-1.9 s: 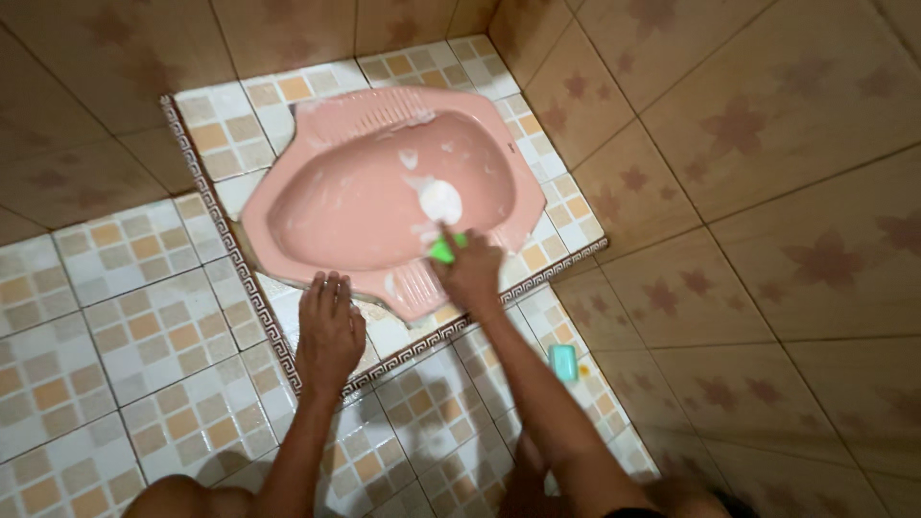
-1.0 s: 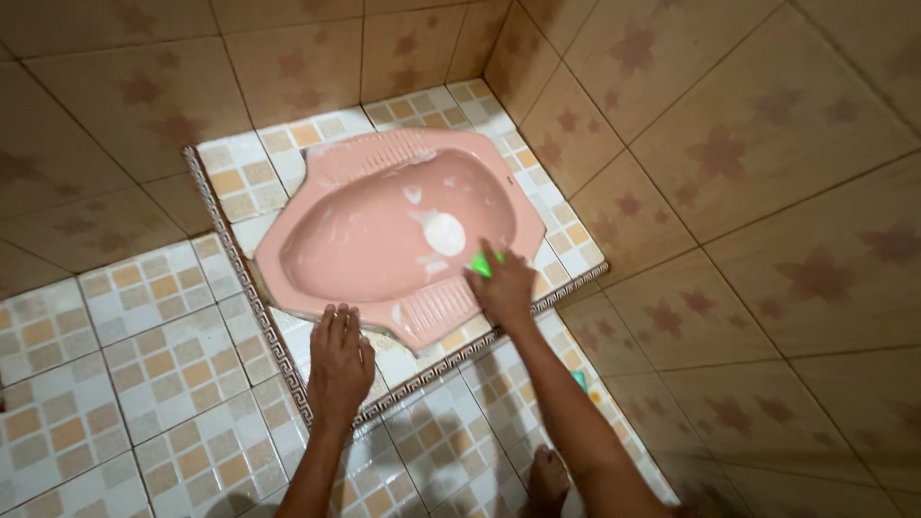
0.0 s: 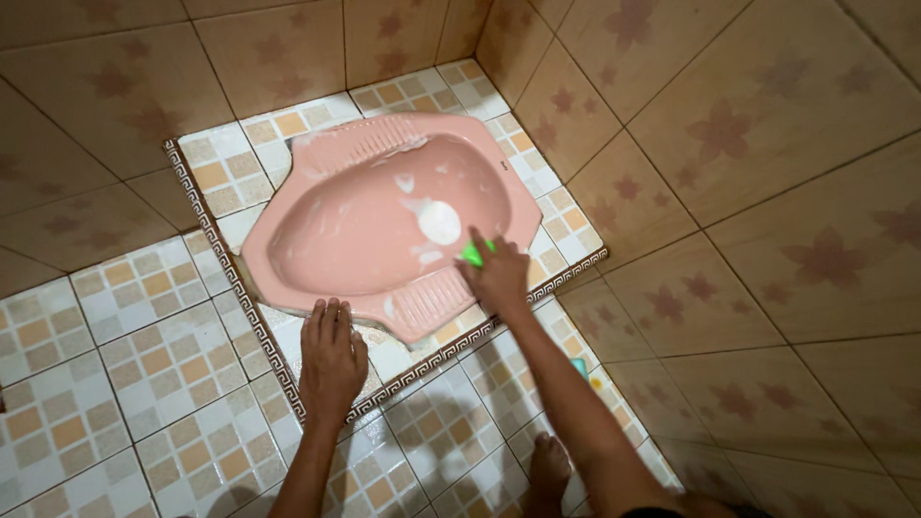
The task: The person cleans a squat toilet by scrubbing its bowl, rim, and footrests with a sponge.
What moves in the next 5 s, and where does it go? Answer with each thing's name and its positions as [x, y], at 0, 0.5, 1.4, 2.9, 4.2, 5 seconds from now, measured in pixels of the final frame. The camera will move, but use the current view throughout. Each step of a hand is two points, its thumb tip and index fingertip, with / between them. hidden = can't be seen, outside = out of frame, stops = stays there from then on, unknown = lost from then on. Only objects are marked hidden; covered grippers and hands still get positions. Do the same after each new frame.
green scrubbing sponge: [475, 253] [482, 251] [463, 287] [509, 241] [413, 318] [427, 281]
right hand: [450, 265]/[467, 226] [461, 263]/[479, 225] [444, 302]/[450, 258] [491, 250]/[509, 214] [409, 327]/[415, 284] [411, 294]/[421, 251]

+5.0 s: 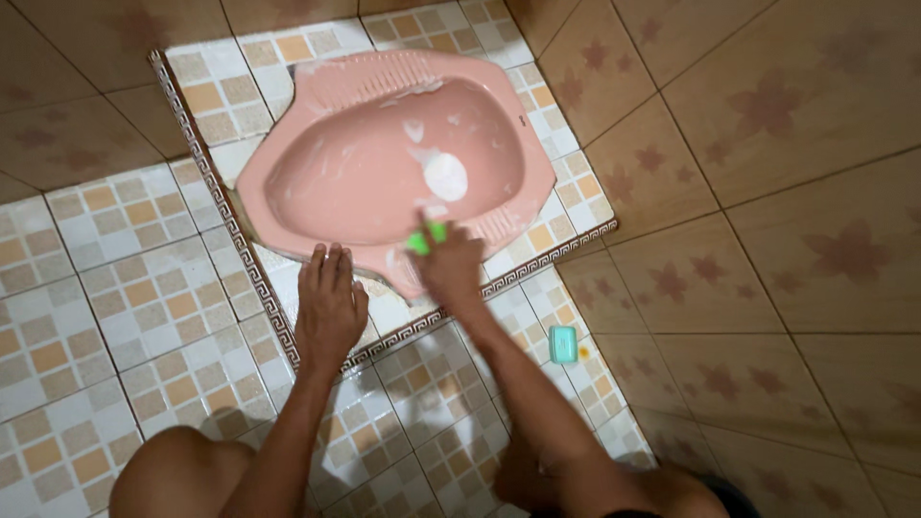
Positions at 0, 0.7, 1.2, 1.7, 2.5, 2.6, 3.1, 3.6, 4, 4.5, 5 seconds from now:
green scrubbing sponge: [424, 239] [454, 240] [482, 223] [489, 222] [522, 186] [547, 161] [537, 125] [507, 184] [472, 224] [514, 199] [520, 138]
left hand: [357, 284]/[344, 252] [357, 285]/[343, 253] [355, 286]/[342, 254] [352, 286]/[339, 255] [359, 285]/[344, 253] [359, 284]/[345, 251] [358, 295]/[347, 259] [420, 241]/[412, 206] [458, 237]/[450, 212] [465, 225]/[458, 198] [463, 163]/[454, 135]
right hand: [406, 251]/[420, 206] [430, 255]/[444, 210] [463, 230]/[484, 194] [470, 228]/[491, 190] [505, 194]/[526, 160] [527, 170]/[548, 135] [521, 132]/[537, 93] [486, 195]/[509, 154] [457, 241]/[472, 198] [501, 210]/[511, 167] [509, 154]/[514, 113]

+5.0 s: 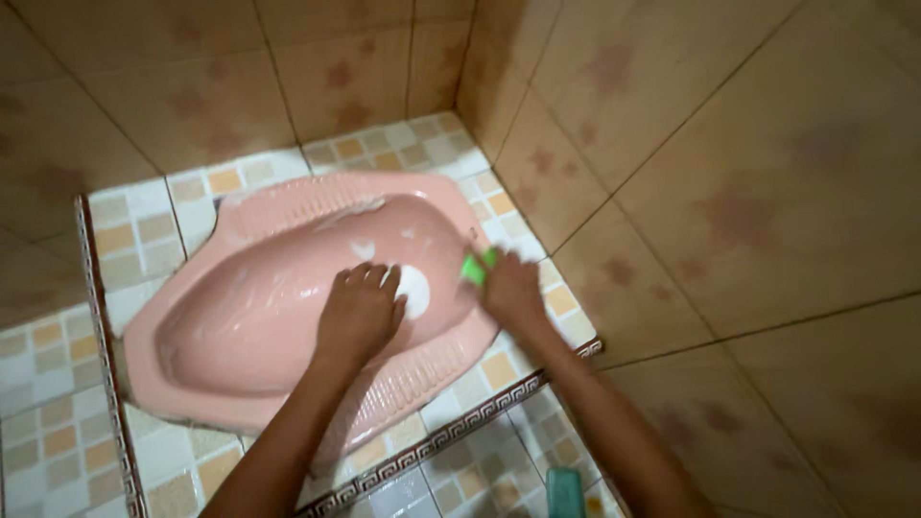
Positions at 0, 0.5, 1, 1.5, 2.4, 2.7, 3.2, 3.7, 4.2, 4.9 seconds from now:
green scrubbing sponge: [476, 266] [461, 306] [409, 358] [368, 402] [355, 407] [351, 390] [360, 404] [405, 372] [430, 331] [390, 396]
left hand: [404, 302]/[395, 272] [365, 300]/[353, 290] [360, 321]/[356, 303] [333, 325]/[335, 312] [326, 343]/[327, 331] [323, 345]/[325, 337] [332, 341]/[329, 327] stops
right hand: [464, 284]/[468, 241] [445, 321]/[452, 279] [390, 383]/[403, 337] [360, 427]/[363, 381] [348, 438]/[339, 376] [341, 424]/[340, 360] [349, 425]/[347, 367] [383, 403]/[387, 345] [400, 361]/[414, 303] [376, 420]/[374, 356]

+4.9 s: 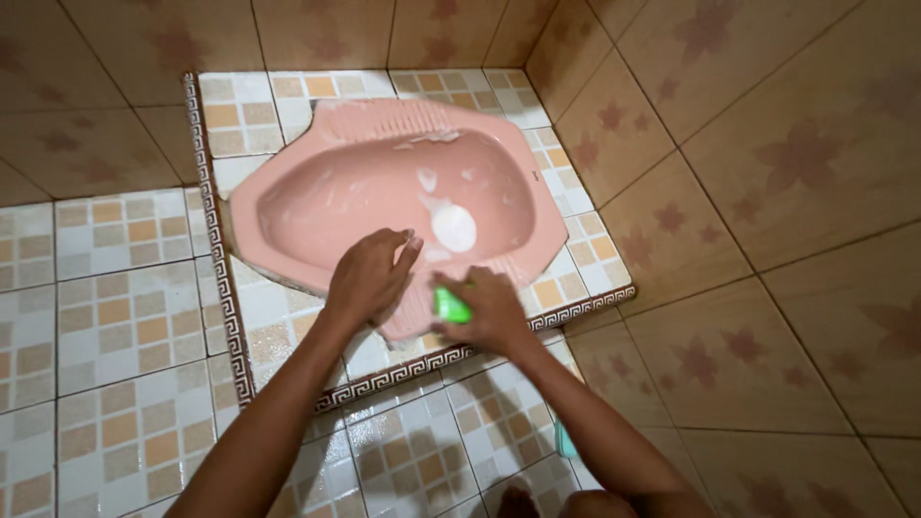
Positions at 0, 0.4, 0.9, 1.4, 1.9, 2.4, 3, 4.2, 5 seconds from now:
green scrubbing sponge: [452, 307] [440, 310] [454, 296] [513, 278] [481, 254] [456, 254] [463, 311] [440, 318] [434, 308]
left hand: [416, 243]/[409, 240] [423, 247]/[416, 246] [434, 249]/[427, 246] [408, 249]/[401, 249] [379, 237]/[373, 235] [388, 240]/[380, 236] [394, 231]/[386, 228] [398, 233]/[390, 231] [383, 231]/[375, 228]
right hand: [439, 325]/[440, 271] [425, 332]/[427, 279] [442, 315]/[445, 265] [491, 293]/[505, 247] [459, 271]/[472, 226] [439, 273]/[450, 226] [452, 332]/[451, 286] [430, 342]/[427, 294] [425, 331]/[422, 284]

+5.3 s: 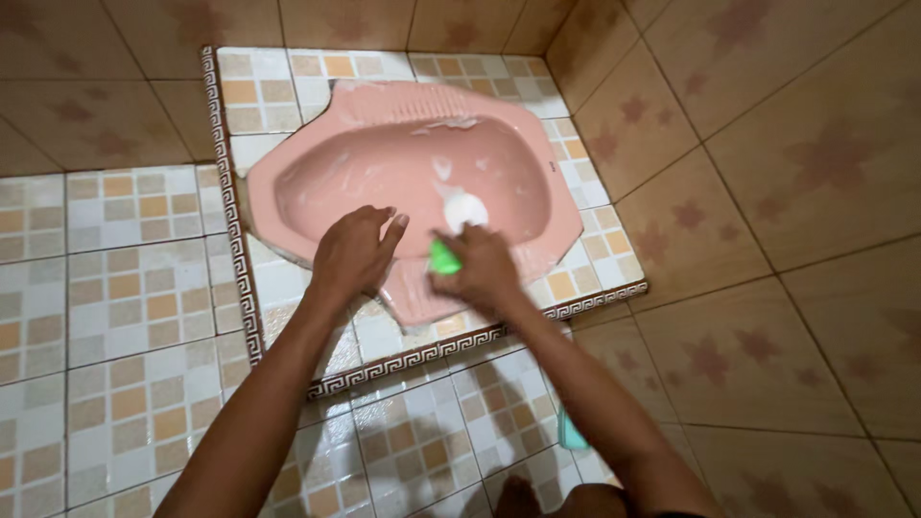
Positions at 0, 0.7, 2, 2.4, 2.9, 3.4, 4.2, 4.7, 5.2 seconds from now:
green scrubbing sponge: [445, 259] [531, 243] [536, 242] [481, 264] [410, 303] [402, 306] [481, 262] [427, 285] [385, 293]
left hand: [402, 216]/[392, 215] [405, 217]/[395, 212] [427, 224]/[417, 215] [418, 220]/[407, 213] [414, 216]/[402, 211] [404, 218]/[392, 216] [408, 226]/[397, 219] [412, 226]/[399, 221] [398, 217]/[385, 211]
right hand: [432, 282]/[436, 232] [501, 261]/[515, 219] [501, 254]/[525, 213] [460, 285]/[471, 237] [403, 330]/[397, 281] [395, 330]/[393, 284] [458, 279]/[475, 248] [412, 312]/[417, 261] [387, 316]/[389, 266]

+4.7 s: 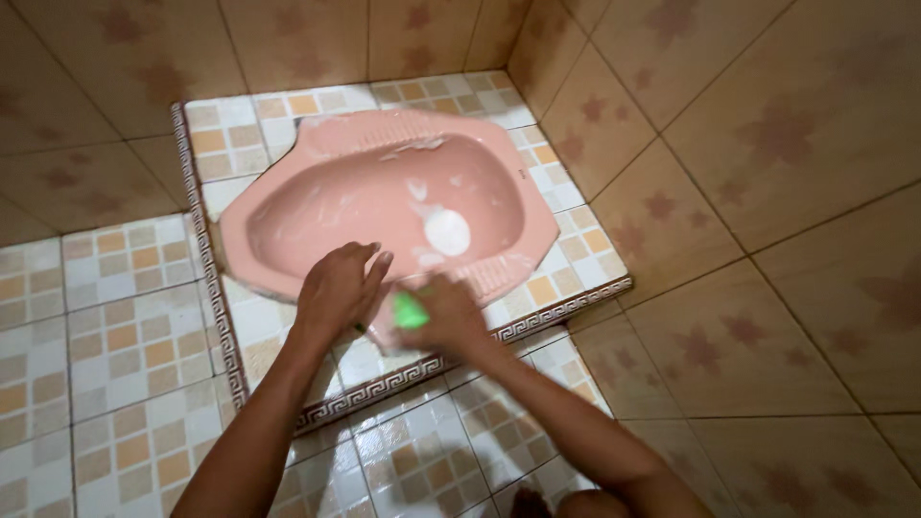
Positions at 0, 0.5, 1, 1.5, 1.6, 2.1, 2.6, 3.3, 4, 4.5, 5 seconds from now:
green scrubbing sponge: [410, 311] [370, 323] [391, 291] [407, 290] [354, 323] [431, 304] [450, 283] [406, 315] [487, 259] [479, 268] [462, 272]
left hand: [386, 256]/[376, 251] [372, 248]/[362, 243] [348, 232]/[342, 234] [342, 240]/[336, 238] [344, 241]/[334, 239] [369, 238]/[359, 236] [376, 251]/[366, 248] [369, 241]/[358, 238] [355, 243]/[344, 238] [351, 239]/[340, 237] [333, 247]/[320, 245]
right hand: [397, 339]/[399, 289] [373, 345]/[372, 296] [376, 316]/[377, 262] [394, 319]/[396, 268] [357, 349]/[345, 298] [421, 329]/[419, 282] [434, 304]/[442, 258] [397, 344]/[397, 292] [465, 279]/[484, 243] [458, 289]/[475, 242] [445, 293]/[461, 271]

